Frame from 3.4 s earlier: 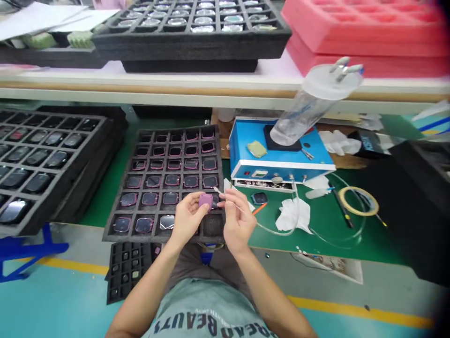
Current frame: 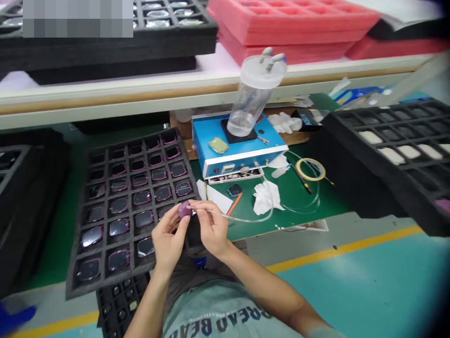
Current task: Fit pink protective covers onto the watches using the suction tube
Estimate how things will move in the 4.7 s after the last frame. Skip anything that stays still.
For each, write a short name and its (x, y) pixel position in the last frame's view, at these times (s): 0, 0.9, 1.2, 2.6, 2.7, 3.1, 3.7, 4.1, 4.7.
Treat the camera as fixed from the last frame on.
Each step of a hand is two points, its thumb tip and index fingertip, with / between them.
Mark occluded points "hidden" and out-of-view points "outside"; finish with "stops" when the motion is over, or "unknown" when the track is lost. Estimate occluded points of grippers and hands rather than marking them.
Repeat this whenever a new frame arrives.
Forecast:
clear suction tube with metal tip: (250, 221) (248, 222) (249, 221) (262, 228) (263, 229) (258, 224) (254, 225) stops
pink watch case: (185, 209) (184, 211) (184, 211) (198, 238) stops
left hand: (190, 216)/(182, 205) (189, 218)/(181, 205) (188, 218)/(181, 205) (194, 230)/(195, 227) (194, 222)/(195, 219) (190, 213)/(188, 203) stops
right hand: (199, 211)/(192, 209) (198, 211)/(192, 210) (198, 211)/(192, 209) (214, 208)/(204, 205) (214, 207)/(205, 205) (208, 208)/(203, 205) (203, 209)/(198, 207) stops

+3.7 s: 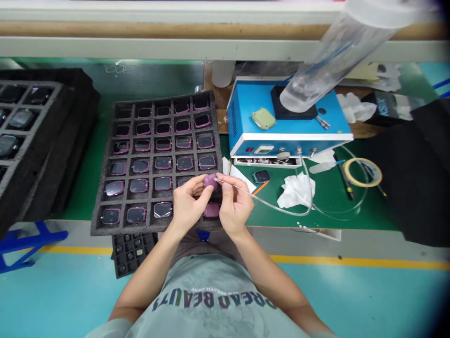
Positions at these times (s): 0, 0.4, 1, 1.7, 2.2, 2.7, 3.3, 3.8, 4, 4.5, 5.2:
pink watch case: (207, 162) (207, 162) (207, 162) (207, 162) (207, 162) (207, 162) (207, 162) (207, 162) (209, 163) (207, 178) (207, 182)
left hand: (213, 187)/(212, 176) (212, 186)/(212, 176) (211, 186)/(210, 175) (210, 185)/(209, 175) (210, 186)/(210, 176) (210, 186)/(209, 176) (210, 186)/(209, 177) (205, 185)/(212, 173) (204, 172)/(208, 169) (208, 179)/(209, 173) (209, 187)/(207, 177)
right hand: (226, 183)/(221, 180) (226, 183)/(221, 179) (225, 183)/(218, 180) (223, 182)/(216, 180) (223, 183)/(216, 181) (223, 182)/(216, 180) (223, 182)/(217, 180) (238, 184)/(233, 181) (237, 183)/(233, 180) (228, 182)/(222, 178) (222, 184)/(216, 181)

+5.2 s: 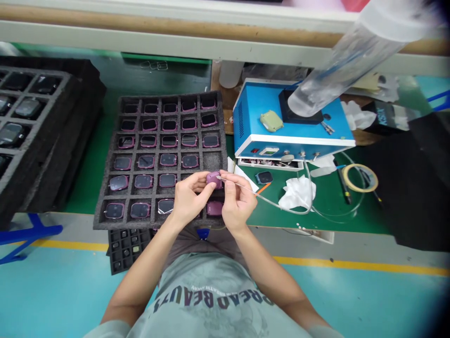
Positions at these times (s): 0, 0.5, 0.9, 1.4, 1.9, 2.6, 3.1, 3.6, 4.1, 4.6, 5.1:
pink watch case: (214, 179) (214, 179) (214, 179) (213, 179) (213, 178) (213, 178) (212, 176) (213, 176) (216, 160) (211, 160) (211, 160)
pink watch case: (211, 141) (211, 141) (211, 141) (211, 141) (211, 141) (211, 141) (211, 141) (211, 141) (211, 141) (207, 141) (211, 179)
left hand: (216, 184)/(213, 175) (216, 184)/(214, 174) (216, 184)/(214, 174) (214, 183)/(213, 174) (215, 182)/(213, 174) (215, 183)/(213, 174) (214, 182)/(212, 174) (214, 181)/(211, 173) (209, 163)/(216, 157) (208, 143)/(209, 141) (208, 183)/(209, 174)

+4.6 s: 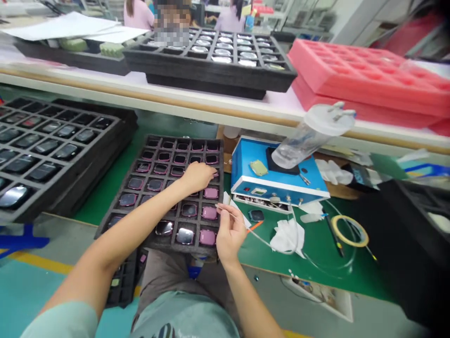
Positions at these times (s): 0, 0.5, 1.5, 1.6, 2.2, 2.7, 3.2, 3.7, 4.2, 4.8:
pink watch case: (213, 175) (211, 207) stops
left hand: (214, 176)/(215, 175) (209, 210)/(211, 202) stops

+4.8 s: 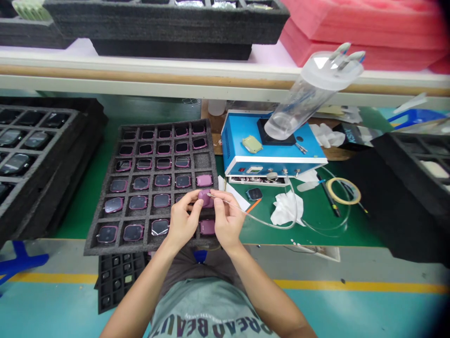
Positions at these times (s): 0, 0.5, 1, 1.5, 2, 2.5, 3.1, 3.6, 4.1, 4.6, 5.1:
clear suction tube with metal tip: (273, 225) (274, 233) (275, 227) (279, 232) (274, 231) (272, 229) stops
pink watch case: (205, 198) (202, 184) (203, 161) stops
pink watch case: (200, 143) (200, 143) (199, 142) (202, 190) (207, 194) (205, 195) stops
left hand: (203, 199)/(205, 192) (199, 186)/(205, 179) (200, 147)/(202, 144) (202, 190)/(202, 185) (208, 199)/(207, 191) stops

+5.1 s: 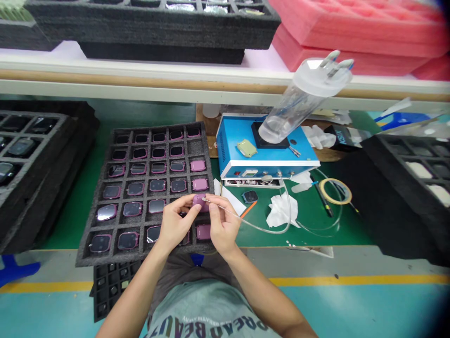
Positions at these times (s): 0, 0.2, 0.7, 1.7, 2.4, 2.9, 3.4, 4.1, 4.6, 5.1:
clear suction tube with metal tip: (267, 231) (268, 231) (270, 236) (271, 240) (265, 233) (265, 234) (266, 234) (265, 230) stops
pink watch case: (199, 202) (199, 202) (191, 177) (195, 148) stops
pink watch case: (193, 131) (193, 131) (193, 131) (197, 172) (200, 201) (200, 202) (200, 202) (201, 198) stops
left hand: (201, 205)/(201, 197) (200, 205)/(201, 196) (190, 178)/(193, 169) (197, 172)/(201, 168) (203, 204)/(205, 196) (203, 204)/(205, 196) (203, 205)/(205, 196) (203, 202)/(202, 192) stops

